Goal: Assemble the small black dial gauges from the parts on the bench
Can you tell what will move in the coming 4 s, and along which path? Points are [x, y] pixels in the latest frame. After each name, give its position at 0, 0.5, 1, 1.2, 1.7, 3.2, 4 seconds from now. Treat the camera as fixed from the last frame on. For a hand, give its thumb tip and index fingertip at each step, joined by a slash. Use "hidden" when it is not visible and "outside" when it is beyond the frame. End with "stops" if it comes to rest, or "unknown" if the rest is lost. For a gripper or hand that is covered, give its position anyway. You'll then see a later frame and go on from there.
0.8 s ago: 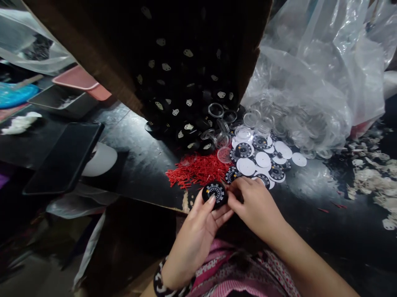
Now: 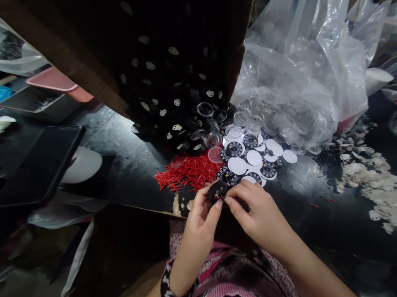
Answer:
black gauge housing with dial: [217, 191] [220, 199] [224, 194] [222, 193] [230, 191] [240, 209] [207, 196]
red gauge needle: hidden hidden [227, 197] [229, 195] [232, 192] hidden [203, 197]
clear round gauge cover: hidden hidden hidden hidden [290, 131] [241, 211] [204, 197]
left hand: [221, 198]/[219, 187] [222, 205]/[221, 196] [227, 201]/[224, 182] [221, 198]/[223, 192] [226, 192]/[224, 180] [244, 210]/[242, 190] [200, 196]/[217, 192]
right hand: [228, 198]/[227, 203] [231, 206]/[233, 216] [236, 198]/[230, 197] [232, 197]/[231, 200] [294, 134]/[288, 129] [247, 181]/[243, 199] [230, 197]/[223, 203]

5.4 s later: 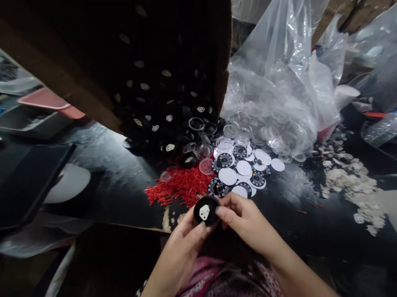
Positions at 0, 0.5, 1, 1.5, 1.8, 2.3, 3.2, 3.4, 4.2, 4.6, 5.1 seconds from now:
black gauge housing with metal plate: [207, 211] [206, 213] [207, 201] [218, 203] [221, 208] [203, 227] [185, 206] [208, 202] [210, 211] [211, 211] [212, 205]
white-backed black dial disc: [239, 193] [242, 192] [225, 201] [220, 203] [224, 209] [205, 228] [186, 206] [208, 203] [211, 209] [213, 213] [213, 206]
left hand: [202, 217]/[206, 201] [194, 207]/[208, 201] [195, 196]/[212, 189] [214, 206]/[215, 193] [217, 215]/[216, 198] [204, 230]/[202, 216] [187, 207]/[186, 194] [208, 206]/[205, 192] [212, 217]/[212, 205] [211, 217]/[211, 205] [206, 208]/[207, 200]
right hand: [217, 207]/[219, 213] [244, 189]/[242, 188] [234, 210]/[227, 209] [230, 201]/[228, 202] [230, 201]/[234, 207] [219, 221]/[211, 217] [215, 204]/[215, 207] [217, 207]/[215, 211] [220, 215]/[225, 226] [218, 218]/[228, 230] [219, 206]/[218, 209]

